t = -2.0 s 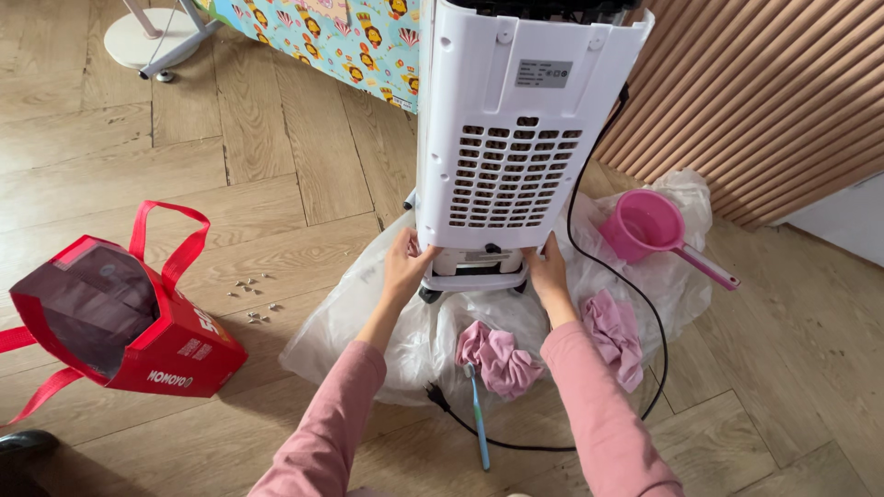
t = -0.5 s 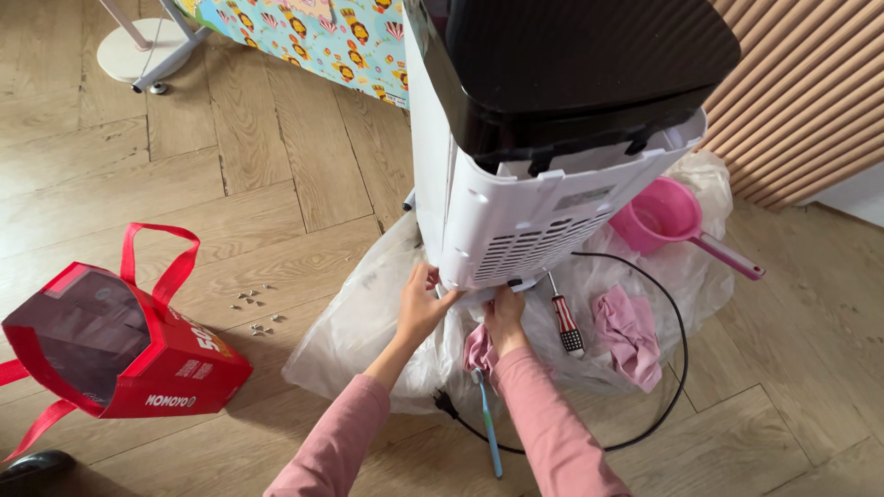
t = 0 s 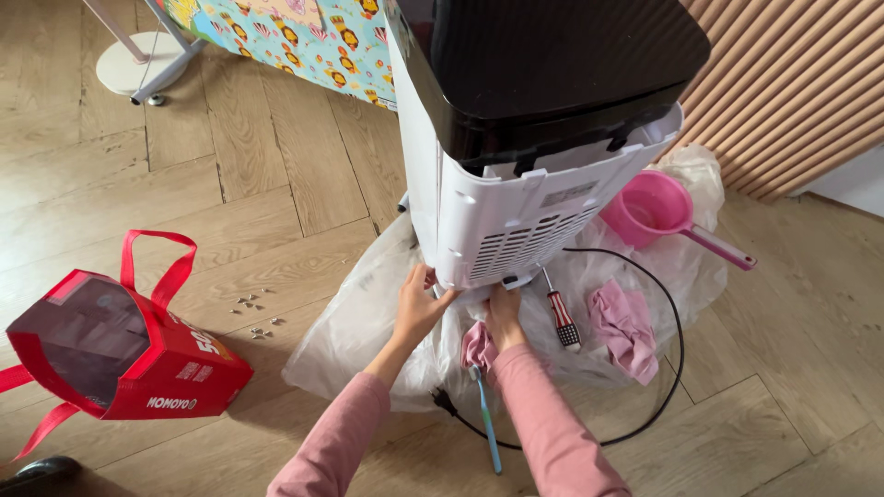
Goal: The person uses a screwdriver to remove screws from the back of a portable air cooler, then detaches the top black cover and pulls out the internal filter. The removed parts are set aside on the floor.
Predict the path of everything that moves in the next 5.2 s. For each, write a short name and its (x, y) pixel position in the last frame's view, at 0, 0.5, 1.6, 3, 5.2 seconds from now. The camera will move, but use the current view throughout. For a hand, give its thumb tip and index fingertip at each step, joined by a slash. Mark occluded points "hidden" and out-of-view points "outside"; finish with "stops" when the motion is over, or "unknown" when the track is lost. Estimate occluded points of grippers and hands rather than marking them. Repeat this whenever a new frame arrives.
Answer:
white vented air cooler back panel: (528, 226) (539, 239) (486, 256) (516, 261) hidden
left hand: (457, 286)/(435, 275) (437, 291)/(425, 262) (491, 166)/(508, 115) (438, 242)/(412, 174) (452, 245)/(434, 191)
right hand: (495, 272)/(495, 263) (527, 305)/(521, 305) (468, 225)/(506, 220) (537, 219)/(597, 230) unknown

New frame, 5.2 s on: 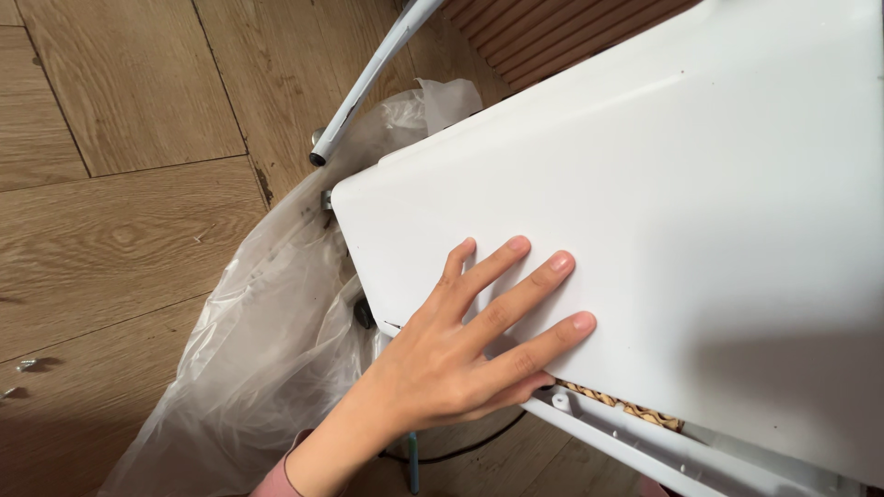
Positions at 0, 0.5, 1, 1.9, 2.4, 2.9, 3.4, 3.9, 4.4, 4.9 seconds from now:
white vented air cooler back panel: hidden hidden hidden hidden hidden outside (750, 475) (729, 431) (656, 401) (621, 375)
left hand: (554, 385)/(590, 323) (554, 395)/(589, 335) (556, 389)/(592, 326) (553, 391)/(593, 328) (546, 374)/(585, 304) (559, 375)/(628, 309) (559, 404)/(666, 356) (618, 412)/(726, 377) (554, 395)/(545, 390) (540, 389)/(520, 385)

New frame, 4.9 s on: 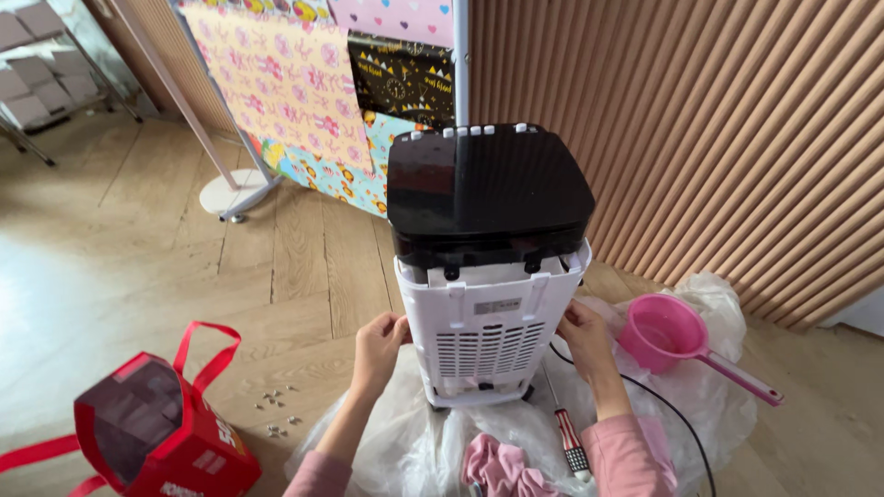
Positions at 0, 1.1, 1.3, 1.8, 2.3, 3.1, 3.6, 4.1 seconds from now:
white vented air cooler back panel: (488, 335) (496, 340) (496, 338) (481, 336) (481, 339) (478, 344) (515, 341) (532, 335)
left hand: (406, 316)/(412, 327) (412, 313)/(416, 323) (400, 310)/(401, 316) (447, 270)/(522, 209) (440, 267)/(526, 195) (412, 261)/(423, 230) (426, 393)/(420, 361) (443, 389)/(424, 365)
right hand: (553, 312)/(546, 304) (553, 320)/(551, 308) (561, 315)/(555, 306) (516, 304)/(555, 276) (525, 307)/(559, 289) (604, 303)/(612, 276) (555, 369)/(558, 353) (518, 379)/(531, 356)

